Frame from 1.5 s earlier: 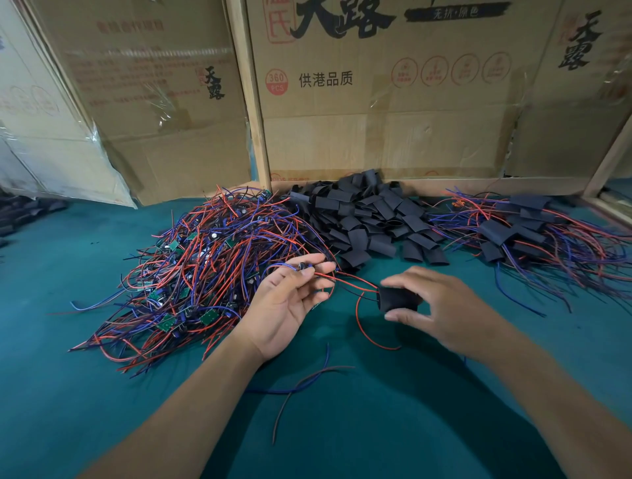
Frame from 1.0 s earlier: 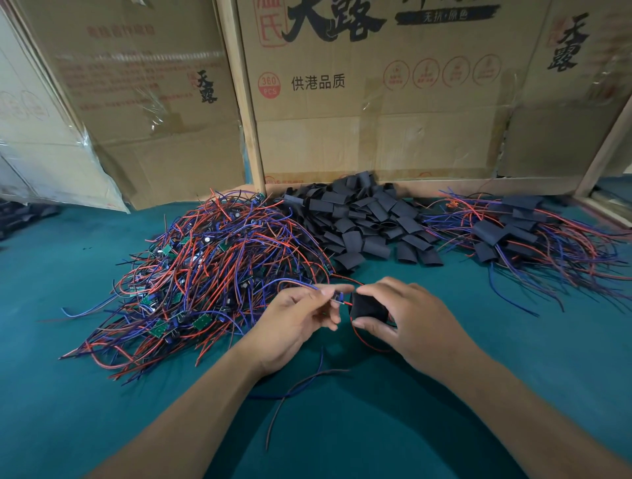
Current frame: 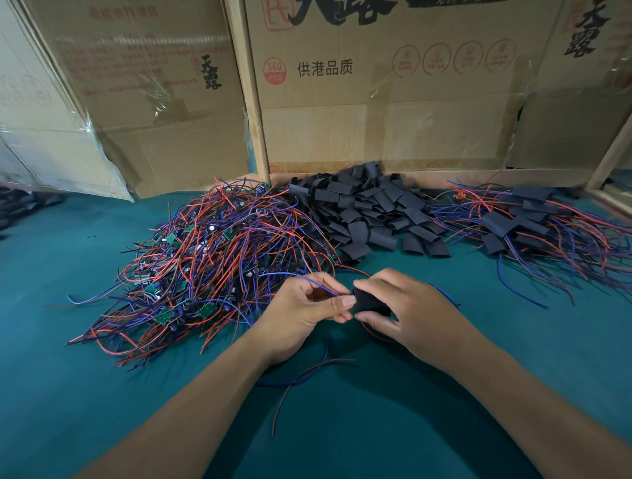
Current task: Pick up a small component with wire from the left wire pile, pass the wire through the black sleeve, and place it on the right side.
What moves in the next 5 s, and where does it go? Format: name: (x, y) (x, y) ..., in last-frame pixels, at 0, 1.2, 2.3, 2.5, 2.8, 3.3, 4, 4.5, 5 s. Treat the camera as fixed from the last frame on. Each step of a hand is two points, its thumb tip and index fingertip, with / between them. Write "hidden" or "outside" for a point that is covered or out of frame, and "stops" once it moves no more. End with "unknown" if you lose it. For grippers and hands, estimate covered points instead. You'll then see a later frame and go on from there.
small circuit board with wires: (354, 300) (344, 299) (437, 220) hidden hidden hidden hidden hidden hidden
black sleeve: (370, 302) (360, 303) (450, 224) hidden hidden hidden hidden hidden hidden
small circuit board with wires: hidden hidden hidden hidden hidden hidden (284, 209) (389, 265) (378, 263)
left hand: (355, 299)/(348, 301) (346, 299)/(335, 299) (351, 293)/(340, 308) (347, 288)/(339, 306) (348, 296)/(334, 318) (350, 304)/(327, 320) (345, 295)/(324, 315) (343, 289)/(326, 308) (337, 278)/(338, 299)
right hand: (360, 315)/(357, 288) (348, 312)/(351, 285) (437, 220)/(436, 227) (499, 183)/(527, 183) (340, 239)/(345, 243) (276, 198)/(268, 199) (273, 207)/(284, 206) (384, 244)/(376, 260) (380, 245)/(370, 259)

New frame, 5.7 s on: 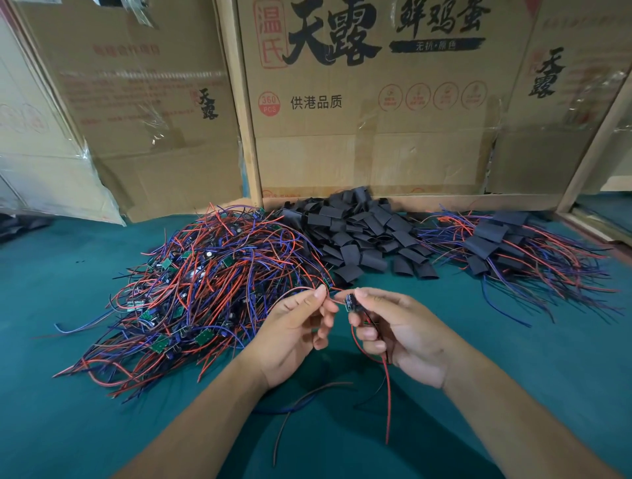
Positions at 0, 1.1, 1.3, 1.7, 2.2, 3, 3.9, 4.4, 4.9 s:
small circuit board with wires: (352, 302) (333, 290) (326, 288) (320, 287) (319, 285) (306, 276) (281, 228) (288, 231) (317, 246)
black sleeve: hidden (350, 273) (350, 273) (348, 271) (347, 276) (394, 331) (377, 333) (369, 338) (376, 330)
left hand: (327, 289)/(333, 313) (340, 300)/(346, 289) (332, 292)/(340, 294) (322, 286)/(331, 299) (316, 283)/(327, 294) (312, 278)/(318, 281) (289, 229)/(285, 231) (297, 231)/(296, 232) (326, 249)/(324, 252)
right hand: (351, 295)/(333, 303) (350, 312)/(349, 319) (359, 307)/(356, 314) (360, 279)/(341, 258) (351, 288)/(351, 272) (390, 345)/(387, 327) (371, 350)/(374, 331) (359, 355)/(370, 338) (367, 346)/(373, 326)

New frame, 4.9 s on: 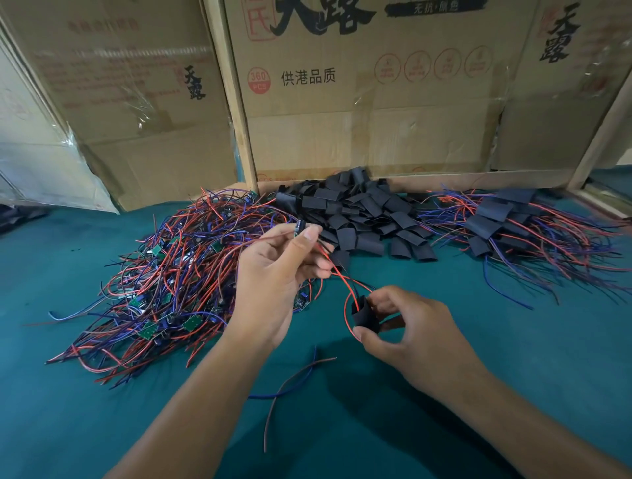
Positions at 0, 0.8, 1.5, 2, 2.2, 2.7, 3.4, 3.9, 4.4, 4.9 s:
small circuit board with wires: (301, 228) (338, 259) (369, 272) (371, 282) (367, 288) (399, 282) hidden hidden hidden hidden
black sleeve: (364, 315) (380, 298) (395, 282) (394, 287) (390, 292) (410, 283) (478, 221) stops
small circuit board with wires: hidden hidden hidden hidden hidden hidden hidden (289, 302) (288, 298) (320, 217)
left hand: (309, 230)/(310, 234) (350, 264)/(348, 277) (361, 270)/(368, 271) (371, 283)/(370, 280) (369, 289)/(366, 286) (380, 294)/(375, 299) (364, 314)/(357, 297) (380, 343)/(373, 341) (382, 351)/(369, 346) (375, 321)/(364, 324)
right hand: (357, 331)/(363, 310) (371, 313)/(376, 291) (390, 293)/(392, 264) (392, 296)/(389, 262) (384, 303)/(380, 266) (400, 285)/(398, 286) (341, 238)/(341, 247) (292, 277)/(306, 279) (276, 302)/(300, 290) (313, 224)/(323, 210)

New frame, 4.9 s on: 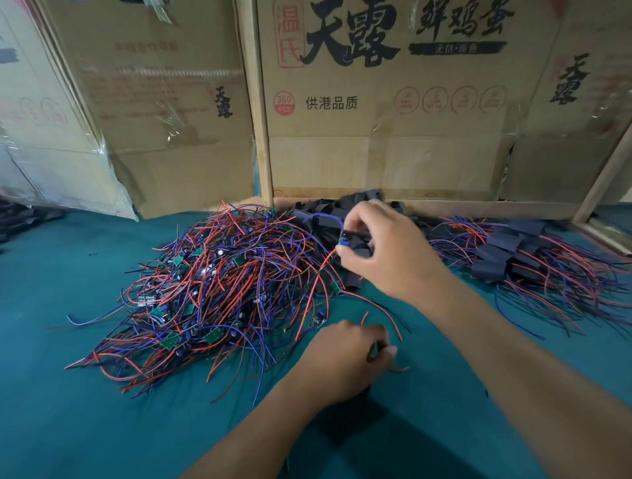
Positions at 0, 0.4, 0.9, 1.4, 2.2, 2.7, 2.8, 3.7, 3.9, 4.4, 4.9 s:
small circuit board with wires: (348, 240) (386, 276) (376, 288) (359, 282) (303, 258) (301, 260) (303, 261) (294, 257) (304, 258) (301, 258) (290, 252)
black sleeve: hidden hidden hidden hidden hidden (390, 263) (410, 286) (398, 326) (397, 329) (393, 343) (392, 301)
left hand: (394, 344)/(382, 346) (382, 303)/(376, 283) (363, 287)/(373, 283) (363, 286)/(355, 272) (293, 257)/(295, 261) (293, 257)/(299, 263) (296, 258)/(300, 258) (285, 247)/(291, 254) (298, 250)/(301, 257) (300, 252)/(323, 254) (286, 245)/(315, 247)
right hand: (340, 246)/(350, 233) (380, 283)/(394, 272) (389, 296)/(383, 288) (387, 298)/(385, 298) (343, 265)/(374, 277) (382, 273)/(392, 271) (403, 286)/(410, 279) (393, 314)/(376, 311) (382, 328)/(376, 322) (381, 345)/(376, 327) (388, 304)/(375, 298)

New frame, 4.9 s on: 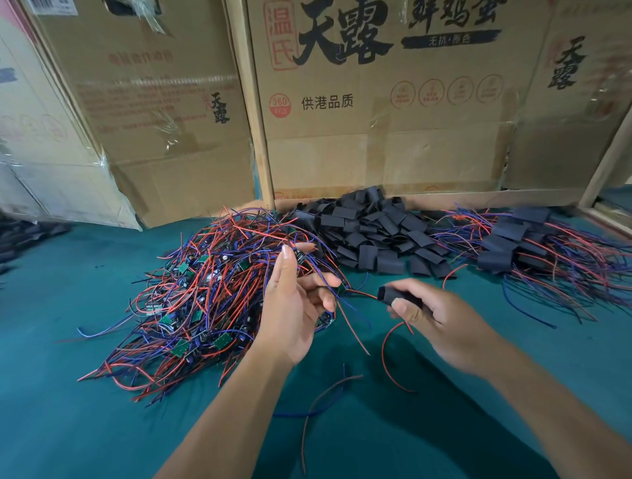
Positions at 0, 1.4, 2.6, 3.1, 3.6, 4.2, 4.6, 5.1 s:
small circuit board with wires: (294, 254) (271, 253) (371, 299) (370, 305) (372, 308) (422, 278) hidden hidden
black sleeve: (399, 297) (379, 317) (390, 303) (389, 308) (394, 311) (431, 279) hidden hidden
left hand: (290, 246)/(319, 247) (262, 243)/(286, 249) (367, 289)/(374, 316) (372, 302)/(370, 306) (376, 311)/(379, 314) (381, 306)/(382, 311) (383, 311)/(380, 305) (379, 320)/(383, 312)
right hand: (395, 300)/(381, 295) (374, 323)/(357, 305) (378, 310)/(383, 291) (377, 315)/(376, 290) (378, 316)/(369, 290) (419, 277)/(414, 271) (497, 192)/(518, 191) (346, 262)/(346, 263)

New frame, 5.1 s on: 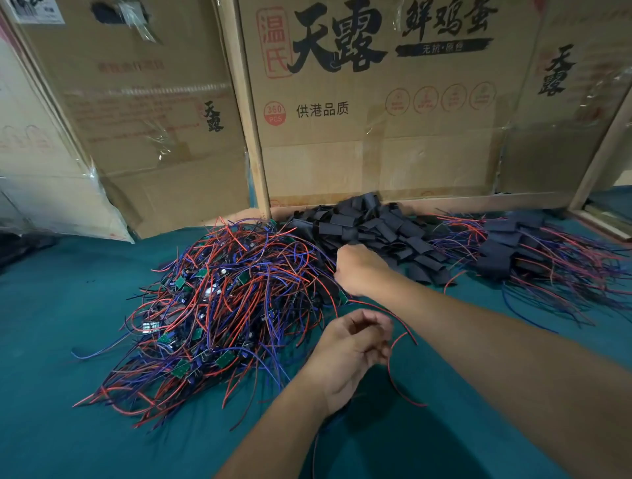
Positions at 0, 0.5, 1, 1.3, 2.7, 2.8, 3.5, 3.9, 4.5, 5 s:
small circuit board with wires: (342, 295) (339, 292) (385, 274) (399, 309) (339, 291) (338, 290) (337, 292) (334, 286) (336, 278) (325, 268)
black sleeve: hidden hidden hidden hidden (385, 244) (386, 253) (384, 233) (429, 343) (433, 348) (423, 329)
left hand: (384, 333)/(388, 325) (367, 316)/(369, 325) (367, 314)/(372, 317) (396, 317)/(391, 317) (331, 289)/(343, 284) (330, 287)/(342, 283) (328, 290)/(339, 284) (326, 285)/(336, 279) (330, 277)/(339, 270) (318, 269)/(326, 260)
right hand: (347, 271)/(346, 273) (340, 292)/(351, 298) (375, 283)/(391, 277) (394, 319)/(398, 305) (396, 244)/(395, 252) (395, 247)/(399, 260) (375, 232)/(382, 240) (418, 348)/(427, 339) (421, 356)/(416, 339) (423, 342)/(420, 328)

